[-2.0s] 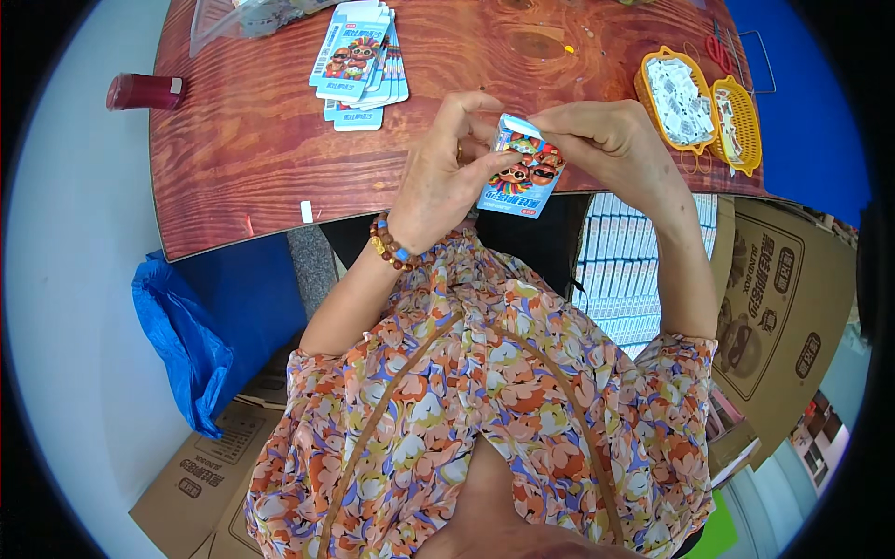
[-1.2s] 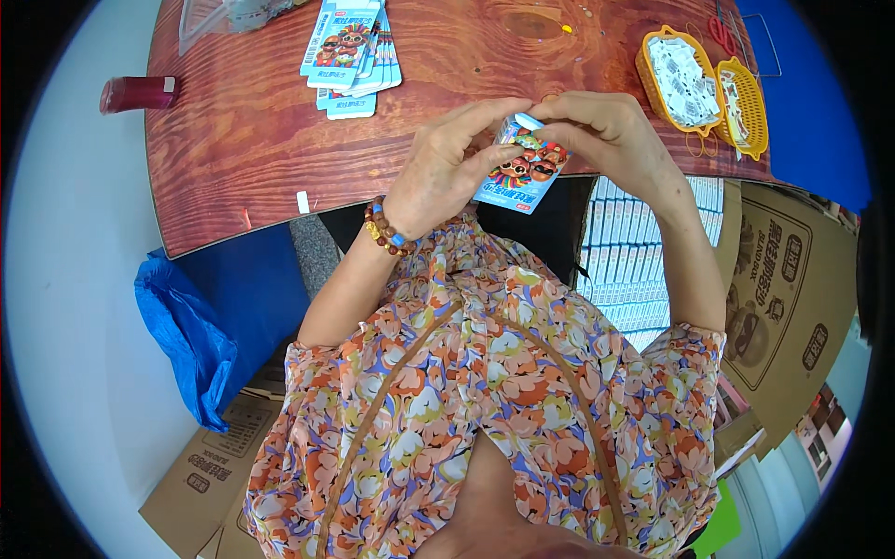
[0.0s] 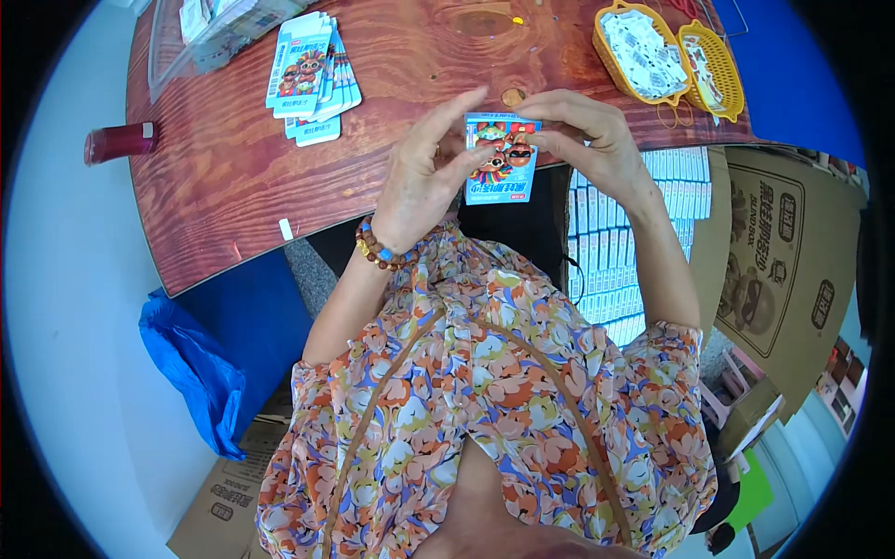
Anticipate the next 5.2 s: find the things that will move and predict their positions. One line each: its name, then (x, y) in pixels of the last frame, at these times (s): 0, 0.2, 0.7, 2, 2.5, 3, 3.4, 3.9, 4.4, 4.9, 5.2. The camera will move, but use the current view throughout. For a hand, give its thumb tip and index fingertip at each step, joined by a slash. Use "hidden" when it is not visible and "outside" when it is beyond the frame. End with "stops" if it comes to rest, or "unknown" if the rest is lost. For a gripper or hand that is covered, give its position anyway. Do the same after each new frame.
blue cartoon-printed small box: (501, 158) (507, 170) (667, 208) hidden hidden hidden hidden hidden hidden hidden hidden
blue cartoon-printed small box: (301, 70) (301, 70) (301, 70) (336, 84) (422, 123) (418, 117) (429, 139) (437, 146) (441, 159) stops
left hand: (489, 149)/(488, 109) (491, 163)/(497, 126) (547, 201)/(559, 156) (357, 109)/(277, 68) (437, 166)/(374, 93) (438, 140)/(386, 97) (424, 147)/(387, 96) (429, 159)/(414, 111) (438, 163)/(400, 106) (443, 160)/(414, 96) (440, 155)/(417, 102)
right hand: (536, 141)/(520, 116) (534, 151)/(521, 128) (680, 220)/(675, 212) (702, 154)/(697, 130) (447, 99)/(428, 69) (449, 125)/(450, 83) (462, 105)/(444, 92) (451, 62)/(442, 66) (457, 103)/(437, 96) (469, 119)/(436, 93) (485, 127)/(461, 92)

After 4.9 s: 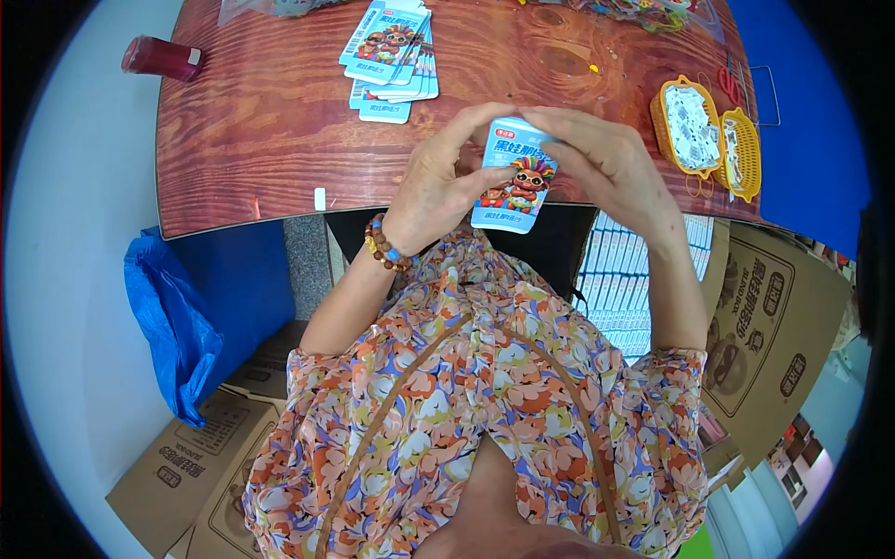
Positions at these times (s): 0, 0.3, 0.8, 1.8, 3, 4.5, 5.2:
blue cartoon-printed small box: (515, 175) (516, 176) (518, 179) (397, 90) (468, 73) (502, 64) (520, 57)
yellow plastic toy: hidden hidden hidden hidden hidden outside (559, 28)
left hand: (510, 175)/(502, 110) (509, 170)/(503, 116) (509, 173)/(508, 132) (442, 119)/(381, 65) (483, 105)/(442, 35) (505, 106)/(476, 28) (529, 105)/(507, 19)
right hand: (549, 147)/(528, 115) (554, 157)/(544, 120) (543, 158)/(531, 133) outside (555, 51)/(545, 32) outside (597, 42)/(579, 21)

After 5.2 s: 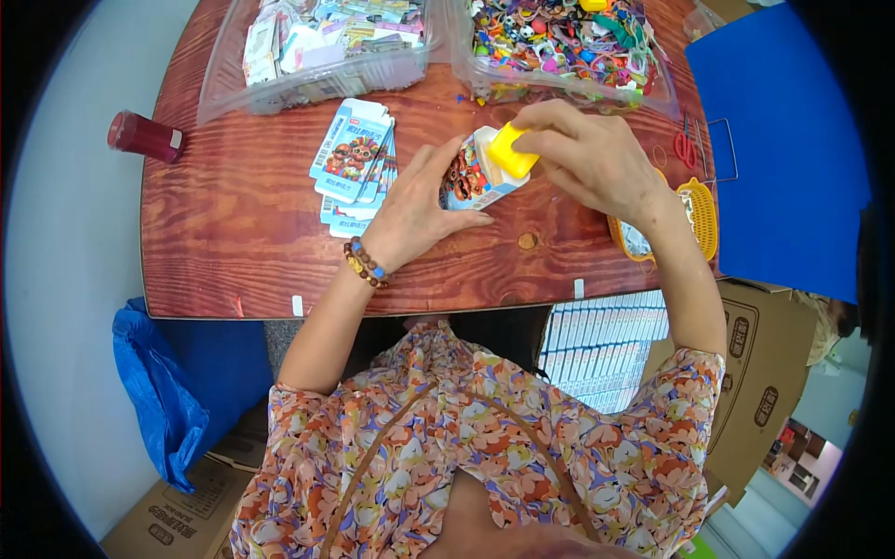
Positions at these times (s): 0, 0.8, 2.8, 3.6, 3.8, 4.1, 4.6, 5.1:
blue cartoon-printed small box: (477, 173) (473, 188) (561, 236) (575, 233) (579, 232) (593, 227) stops
white card packet with orange edge: (485, 159) (483, 183) (568, 231) (583, 228) (588, 226) (601, 224) stops
small white printed sachet: hidden hidden (632, 220) (650, 216) (651, 213) (639, 232) (623, 226) (625, 224)
left hand: (485, 221)/(466, 134) (470, 228)/(454, 154) (555, 274)/(553, 205) (566, 272)/(571, 200) (567, 268)/(573, 198) (569, 256)/(583, 193) (572, 265)/(580, 198) (580, 270)/(582, 200)
right hand: (549, 158)/(531, 143) (563, 64)/(550, 50) (636, 227)/(641, 220) (662, 212)/(655, 208) (661, 214)/(657, 208) (651, 228)/(646, 225) (636, 219)/(641, 218) (636, 219)/(631, 216)

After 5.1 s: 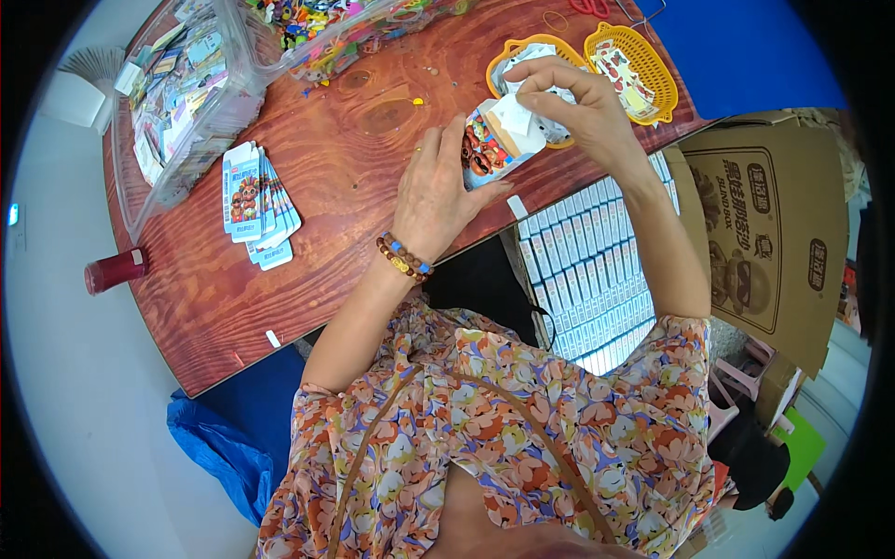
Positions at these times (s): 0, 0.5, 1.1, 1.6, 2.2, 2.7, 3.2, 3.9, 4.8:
blue cartoon-printed small box: (494, 144) (513, 136) (467, 145) (455, 153) (390, 173) (352, 176) (357, 241) (362, 261) (369, 275)
white card packet with orange edge: (501, 134) (518, 126) (470, 136) (460, 142) (401, 152) (360, 152) (354, 190) hidden hidden
small picture sticker: hidden hidden (610, 65) (627, 60) hidden hidden hidden hidden hidden
left hand: (503, 188)/(460, 116) (512, 182)/(477, 108) (485, 183)/(440, 121) (474, 192)/(425, 129) (430, 198)/(363, 151) (394, 192)/(323, 159) (352, 237)/(324, 194) (367, 249)/(349, 216) (379, 256)/(338, 212)
right hand: (523, 103)/(517, 102) (553, 99)/(540, 90) (609, 76)/(619, 71) (634, 62)/(637, 69) (424, 161)/(423, 148) (383, 192)/(376, 161) (403, 198)/(384, 178) (381, 204)/(366, 193) (396, 227)/(376, 218)

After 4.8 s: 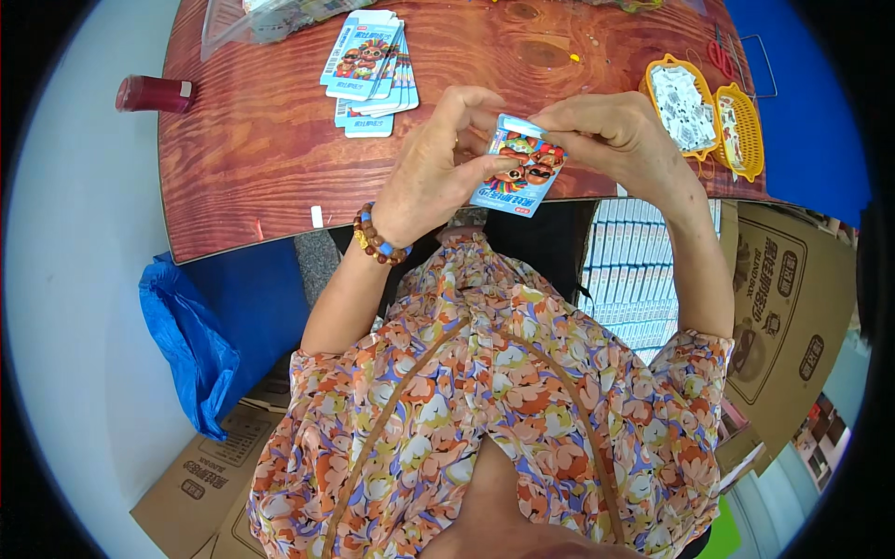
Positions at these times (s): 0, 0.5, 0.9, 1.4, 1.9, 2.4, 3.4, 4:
blue cartoon-printed small box: (519, 169) (537, 170) (572, 191) (717, 297) (705, 289) (693, 281) stops
blue cartoon-printed small box: (362, 56) (362, 56) (362, 56) (362, 56) (362, 56) (358, 56) (482, 133) (492, 157)
left hand: (513, 162)/(495, 102) (523, 165)/(524, 121) (543, 181)/(551, 146) (551, 202)/(563, 159) (374, 96)/(348, 63) (376, 75)/(312, 50) (492, 171)/(455, 110) (484, 167)/(462, 102)
right hand: (554, 142)/(535, 125) (562, 162)/(553, 119) (593, 175)/(585, 144) (697, 295)/(700, 284) (683, 289)/(687, 279) (714, 282)/(724, 273) (544, 135)/(551, 91) (529, 136)/(515, 118)

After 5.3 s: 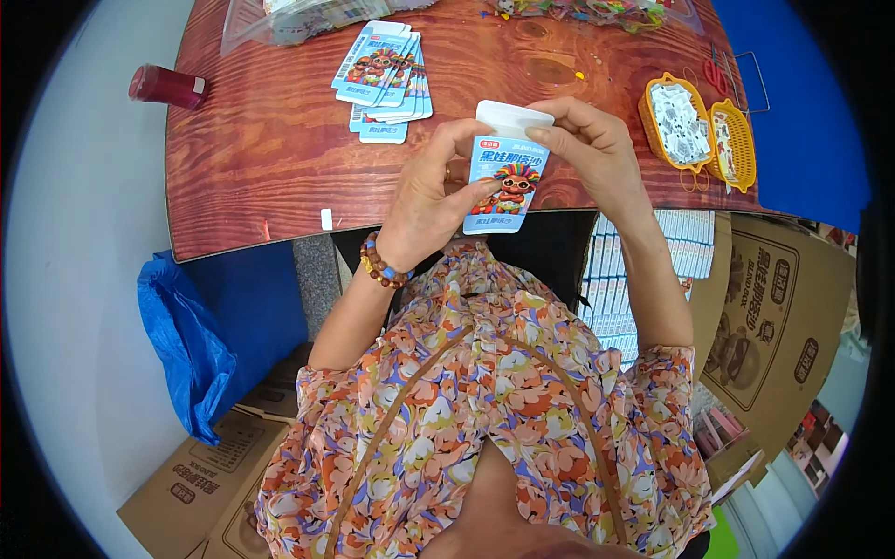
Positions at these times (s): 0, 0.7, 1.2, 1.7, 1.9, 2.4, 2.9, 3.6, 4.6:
blue cartoon-printed small box: (506, 179) (508, 199) (510, 197) (514, 202) (514, 198) (485, 160) (397, 108) (360, 109) (480, 87)
white card packet with purple edge: hidden hidden hidden hidden hidden hidden hidden outside (521, 71)
left hand: (494, 186)/(487, 132) (502, 203)/(490, 142) (504, 201)/(488, 132) (510, 200)/(509, 145) (504, 193)/(501, 144) (448, 140)/(443, 100) (434, 147)/(371, 94) (405, 142)/(345, 105) (481, 132)/(447, 63)
right hand: (538, 130)/(521, 115) (533, 151)/(516, 138) (538, 169)/(516, 142) (544, 175)/(534, 148) (541, 166)/(527, 145) (509, 119)/(495, 104) (420, 99)/(411, 98) outside (531, 60)/(535, 50)

